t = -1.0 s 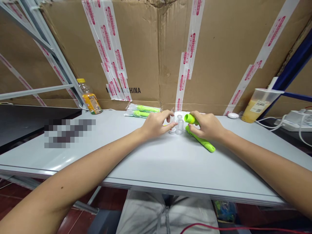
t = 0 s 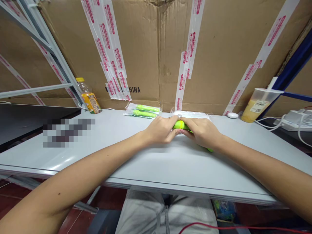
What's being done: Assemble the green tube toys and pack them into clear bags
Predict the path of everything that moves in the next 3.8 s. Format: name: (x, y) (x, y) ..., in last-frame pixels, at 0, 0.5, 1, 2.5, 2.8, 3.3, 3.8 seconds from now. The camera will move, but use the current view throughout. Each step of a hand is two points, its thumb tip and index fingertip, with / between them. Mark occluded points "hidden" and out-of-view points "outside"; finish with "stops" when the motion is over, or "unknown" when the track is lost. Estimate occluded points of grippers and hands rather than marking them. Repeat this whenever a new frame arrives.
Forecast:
left hand: (182, 131)/(178, 124) (180, 127)/(178, 124) (177, 124)/(180, 124) (186, 128)/(180, 124) (182, 122)/(185, 123) (180, 119)/(186, 121) (181, 119)/(185, 117)
right hand: (180, 131)/(180, 122) (181, 130)/(181, 121) (182, 129)/(179, 124) (185, 127)/(176, 118) (183, 127)/(179, 117) (185, 126)/(180, 117) (187, 125)/(179, 114)

